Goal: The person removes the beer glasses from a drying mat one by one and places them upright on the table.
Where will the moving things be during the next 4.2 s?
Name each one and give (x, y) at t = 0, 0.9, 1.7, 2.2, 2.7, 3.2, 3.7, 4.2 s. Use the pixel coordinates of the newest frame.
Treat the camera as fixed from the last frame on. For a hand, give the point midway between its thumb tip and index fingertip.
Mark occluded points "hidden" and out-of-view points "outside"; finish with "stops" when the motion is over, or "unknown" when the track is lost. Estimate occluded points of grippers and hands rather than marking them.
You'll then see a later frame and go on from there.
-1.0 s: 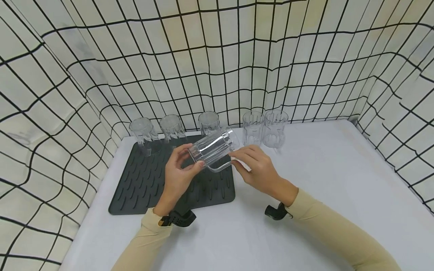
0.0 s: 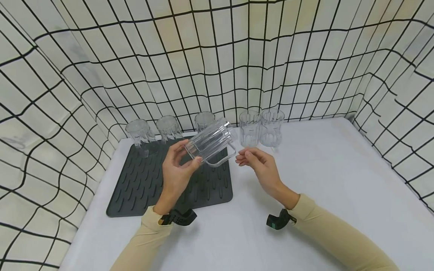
clear glass beer mug: (210, 141) (216, 139) (219, 139) (220, 141) (221, 144) (225, 141) (233, 136) (245, 132)
left hand: (186, 150) (192, 150) (194, 150) (198, 152) (198, 156) (184, 164) (166, 174) (156, 181)
right hand: (233, 154) (229, 156) (228, 153) (228, 152) (227, 156) (230, 156) (237, 155) (246, 151)

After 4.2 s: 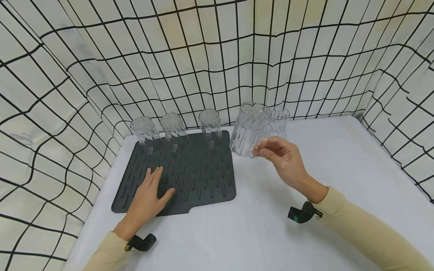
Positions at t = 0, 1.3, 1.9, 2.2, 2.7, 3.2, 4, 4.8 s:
clear glass beer mug: (249, 130) (275, 114) (290, 101) (296, 98) (309, 94) (316, 94) (312, 105) (308, 116)
left hand: (160, 178) (140, 184) unknown
right hand: (250, 150) (276, 135) (287, 125) (293, 121) (304, 116) (309, 115) (307, 122) (304, 129)

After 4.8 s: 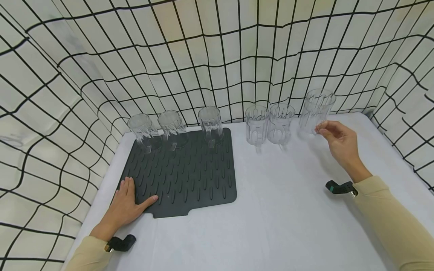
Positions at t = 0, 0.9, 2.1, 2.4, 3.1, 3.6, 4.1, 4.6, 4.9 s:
clear glass beer mug: (315, 114) (307, 120) (306, 123) stops
right hand: (310, 129) (302, 135) (301, 138) (301, 139) (307, 134) (313, 126) (291, 127) (263, 131) (247, 135)

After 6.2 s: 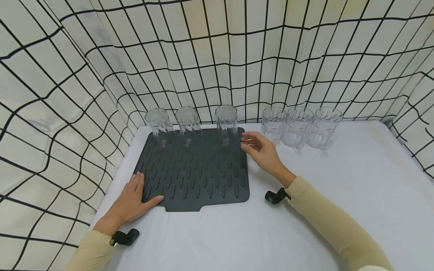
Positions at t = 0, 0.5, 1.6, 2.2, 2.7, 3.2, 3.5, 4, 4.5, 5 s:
right hand: (234, 141) (227, 138) (217, 137) (215, 139) (216, 140) (217, 140) (218, 139) (220, 139) (222, 139) (222, 143)

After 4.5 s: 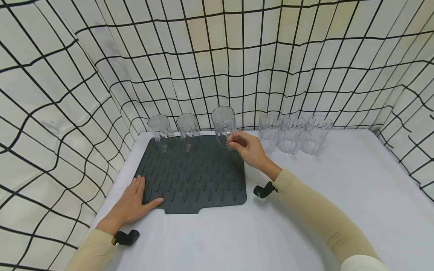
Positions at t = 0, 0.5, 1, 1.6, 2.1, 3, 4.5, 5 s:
clear glass beer mug: (224, 126) (222, 129) (224, 133) (227, 143) (240, 145) (249, 149) (252, 157) (251, 152)
right hand: (220, 143) (221, 146) (224, 152) (229, 161) (242, 163) (251, 171) (251, 181) (260, 170)

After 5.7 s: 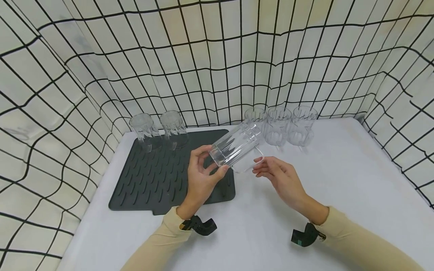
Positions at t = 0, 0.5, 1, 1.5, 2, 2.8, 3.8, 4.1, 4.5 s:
clear glass beer mug: (237, 145) (240, 144) (243, 145) (245, 147) (245, 150) (256, 150) (285, 149) (295, 150) (304, 153)
left hand: (210, 157) (214, 157) (217, 158) (219, 161) (219, 163) (184, 166) (131, 177) (131, 180) (131, 182)
right hand: (252, 162) (254, 157) (258, 157) (259, 158) (256, 160) (264, 161) (287, 162) (295, 163) (305, 166)

